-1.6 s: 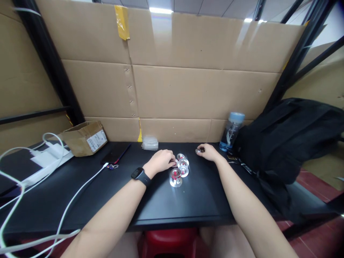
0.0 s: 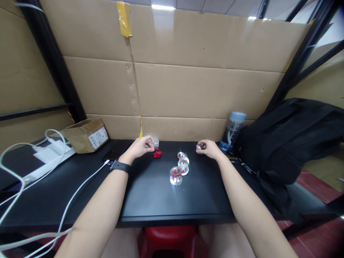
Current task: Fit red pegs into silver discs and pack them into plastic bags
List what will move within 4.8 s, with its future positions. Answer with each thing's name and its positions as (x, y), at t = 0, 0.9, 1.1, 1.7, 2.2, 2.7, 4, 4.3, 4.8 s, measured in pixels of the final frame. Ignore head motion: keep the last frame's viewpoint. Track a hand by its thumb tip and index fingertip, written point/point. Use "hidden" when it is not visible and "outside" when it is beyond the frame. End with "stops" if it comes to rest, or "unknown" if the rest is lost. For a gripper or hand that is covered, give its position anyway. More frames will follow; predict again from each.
silver disc: (182, 156) (182, 156) (182, 156) (182, 152) (179, 151) (199, 146) hidden (201, 150) hidden
red peg: hidden hidden hidden (183, 153) (178, 149) (160, 146) hidden hidden hidden
left hand: (155, 150)/(153, 145) (159, 149)/(159, 148) (158, 149)/(159, 148) (172, 153)/(175, 152) (176, 150)/(177, 152) (159, 146)/(157, 147) (161, 146)/(162, 146) (166, 148)/(168, 149) (173, 153)/(177, 152)
right hand: (197, 151)/(197, 145) (197, 152)/(196, 147) (188, 158)/(187, 155) (182, 150)/(183, 150) (177, 152)/(179, 148) (195, 151)/(196, 146) (195, 151)/(190, 147) (184, 157)/(178, 157) (187, 156)/(183, 155)

